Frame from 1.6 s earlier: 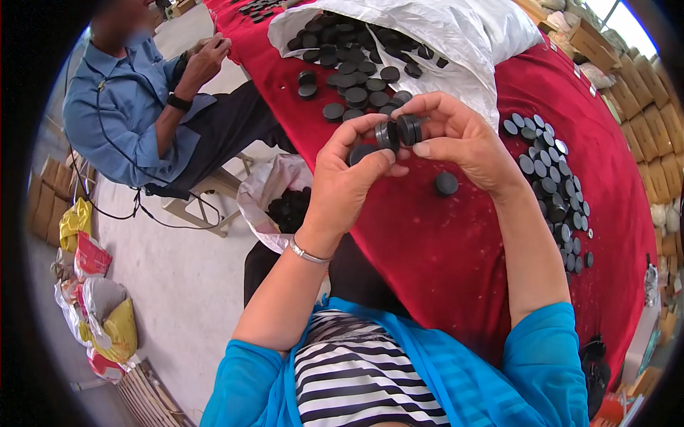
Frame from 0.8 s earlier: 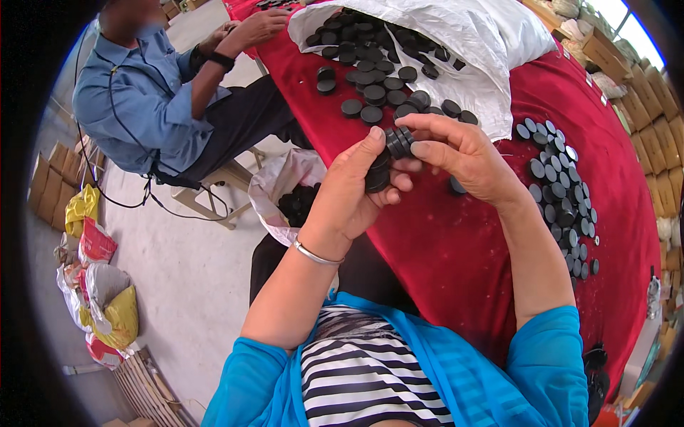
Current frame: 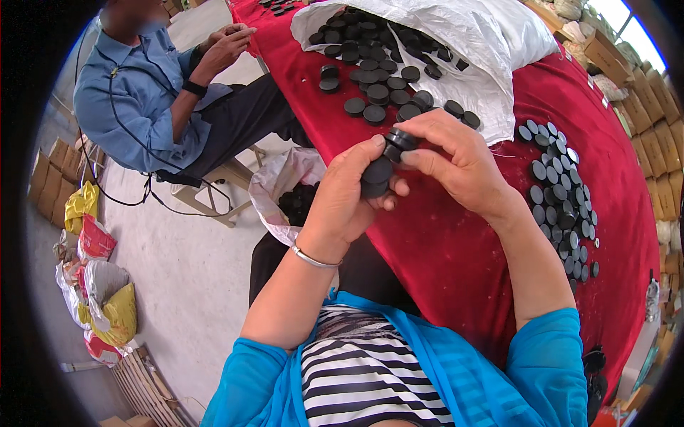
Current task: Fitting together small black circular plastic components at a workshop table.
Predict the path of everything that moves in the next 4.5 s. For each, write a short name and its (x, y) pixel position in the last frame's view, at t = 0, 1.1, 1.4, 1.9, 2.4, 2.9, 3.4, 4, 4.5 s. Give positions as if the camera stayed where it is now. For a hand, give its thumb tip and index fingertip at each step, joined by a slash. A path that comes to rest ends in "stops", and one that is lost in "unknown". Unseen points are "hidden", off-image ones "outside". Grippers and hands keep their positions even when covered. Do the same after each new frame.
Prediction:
handful of black plastic caps: (375, 177) (355, 177) (339, 200) (303, 228) (270, 221) (308, 244) (304, 245) (298, 247) (299, 256)
black round plastic cap: (402, 140) (390, 159) (356, 159) (317, 185) hidden hidden hidden (315, 201) (317, 214)
left hand: (374, 137)/(395, 148) (379, 170)/(380, 162) (336, 159)/(352, 163) (294, 181)/(321, 192) (256, 195)/(277, 193) (303, 220)/(321, 199) (334, 200)/(342, 200) (287, 195)/(308, 207) (304, 214)/(316, 212)
right hand: (415, 154)/(405, 128) (401, 164)/(395, 155) (377, 181)/(364, 142) (334, 207)/(316, 161) (301, 186)/(301, 169) (320, 243)/(296, 213) (349, 227)/(332, 193) (329, 222)/(311, 183) (337, 230)/(308, 193)

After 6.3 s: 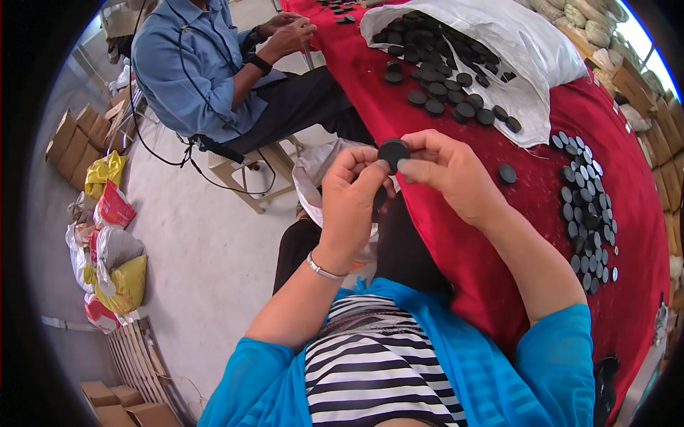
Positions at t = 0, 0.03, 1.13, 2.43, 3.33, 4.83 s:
handful of black plastic caps: (379, 199) (381, 199) (357, 191) (374, 207) (345, 193) (340, 194)
black round plastic cap: (393, 155) (395, 155) (397, 164) (390, 157) (357, 149) (357, 151)
left hand: (387, 166)/(386, 159) (387, 166)/(385, 158) (389, 183)/(386, 167) (374, 161)/(387, 163) (347, 153)/(344, 150) (331, 154)/(357, 154)
right hand: (409, 158)/(398, 145) (406, 164)/(396, 149) (407, 181)/(396, 154) (411, 168)/(397, 145) (406, 190)/(400, 166) (395, 205)/(405, 192)

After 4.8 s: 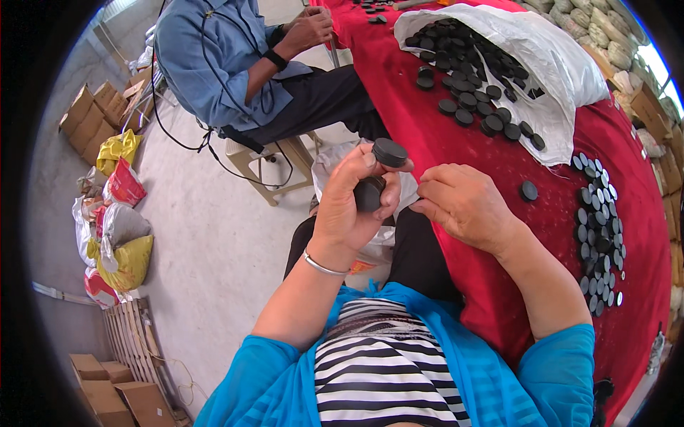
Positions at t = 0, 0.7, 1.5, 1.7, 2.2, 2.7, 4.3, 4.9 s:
handful of black plastic caps: (368, 194) (386, 195) (399, 215) (387, 218) (373, 176) (409, 162) hidden hidden
black round plastic cap: (389, 153) (424, 177) (428, 179) hidden hidden hidden hidden hidden
black round plastic cap: (538, 141) (538, 141) (538, 141) (538, 141) hidden hidden (544, 140) (493, 139)
left hand: (363, 153)/(388, 155) (412, 192)/(415, 165) (406, 173)/(413, 181) (394, 176)/(405, 177) (372, 155)/(375, 163) (406, 151)/(406, 160) (518, 188)/(529, 174) (492, 155)/(493, 133)
right hand: (420, 210)/(431, 198) (436, 191)/(429, 157) (432, 192)/(423, 163) (415, 203)/(403, 174) (526, 159)/(524, 142) (532, 146)/(533, 129) (551, 141)/(539, 131) (504, 143)/(491, 142)

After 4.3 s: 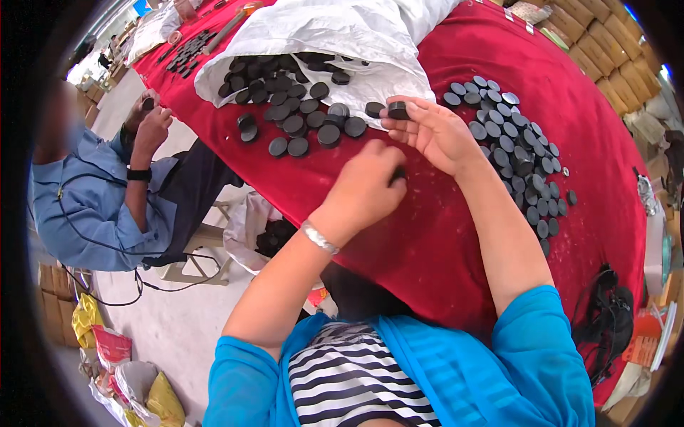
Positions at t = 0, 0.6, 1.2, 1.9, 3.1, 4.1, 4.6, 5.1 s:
black round plastic cap: (399, 173) (399, 173) (387, 156) (363, 157) (331, 174) (319, 170) (325, 169) (325, 170)
black round plastic cap: (399, 110) (334, 162) (324, 160) (318, 164) (318, 200) (309, 195) (297, 184) (298, 187)
left hand: (397, 178)/(400, 156) (342, 178)/(334, 150) (315, 162)/(324, 160) (306, 166)/(319, 163) (318, 174)/(333, 169) (308, 171)/(318, 169) (313, 172)/(317, 165) (317, 179)/(316, 168)
right hand: (407, 107)/(390, 102) (346, 161)/(337, 160) (355, 161)/(350, 143) (363, 146)/(351, 139) (345, 183)/(329, 144) (362, 155)/(358, 130) (359, 152)/(358, 130) (357, 145)/(355, 131)

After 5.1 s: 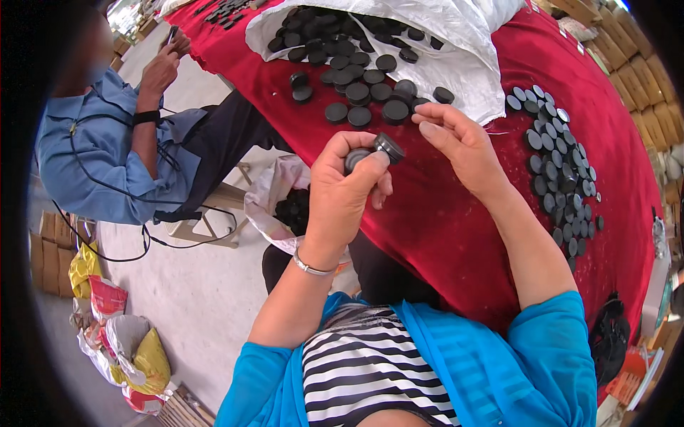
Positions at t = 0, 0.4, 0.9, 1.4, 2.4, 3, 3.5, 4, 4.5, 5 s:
black round plastic cap: (389, 148) (395, 156) (403, 157) (401, 150) (396, 161) (397, 163) (395, 160) (393, 161) (386, 155) (386, 154)
black round plastic cap: (357, 161) (373, 171) (376, 175) (360, 164) (370, 171) (369, 172) (367, 171) (365, 171) (370, 177) (373, 177)
left hand: (380, 157)/(377, 144) (394, 170)/(387, 152) (394, 170)/(387, 144) (383, 160)/(382, 144) (385, 162)/(393, 159) (386, 162)/(391, 159) (385, 160)/(391, 156) (383, 159)/(389, 155) (367, 149)/(379, 147) (373, 154)/(379, 148)
right hand: (422, 128)/(417, 113) (407, 159)/(396, 139) (411, 153)/(398, 147) (409, 169)/(397, 138) (410, 177)/(400, 153) (408, 179)/(397, 155) (404, 175)/(398, 146) (403, 178)/(392, 138) (408, 149)/(402, 132) (403, 166)/(399, 133)

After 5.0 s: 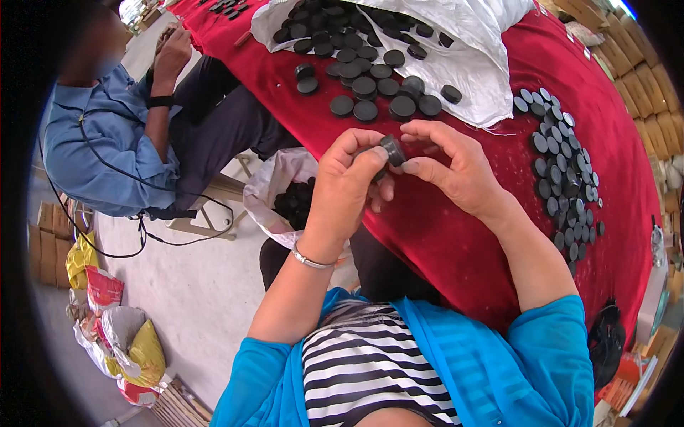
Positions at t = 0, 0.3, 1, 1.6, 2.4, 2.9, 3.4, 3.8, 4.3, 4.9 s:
black round plastic cap: (392, 151) (393, 151) (411, 161) (409, 161) (359, 130) (375, 143) (364, 137) (369, 136) (357, 114) (357, 114)
black round plastic cap: (378, 173) (379, 173) (384, 175) (383, 174) (346, 157) (365, 168) (354, 164) (359, 164) (344, 153) (337, 132)
left hand: (379, 150)/(386, 143) (379, 150)/(385, 145) (403, 173)/(403, 147) (403, 176)/(398, 146) (340, 131)/(353, 130) (365, 142)/(372, 143) (348, 139)/(358, 138) (354, 139)/(363, 136) (363, 143)/(366, 142) (340, 132)/(325, 116)
right hand: (409, 163)/(406, 130) (409, 169)/(403, 131) (421, 142)/(419, 171) (419, 144)/(413, 167) (408, 181)/(411, 172) (400, 181)/(388, 140) (401, 189)/(409, 176) (402, 182)/(400, 158) (396, 196)/(392, 181) (400, 182)/(399, 175)

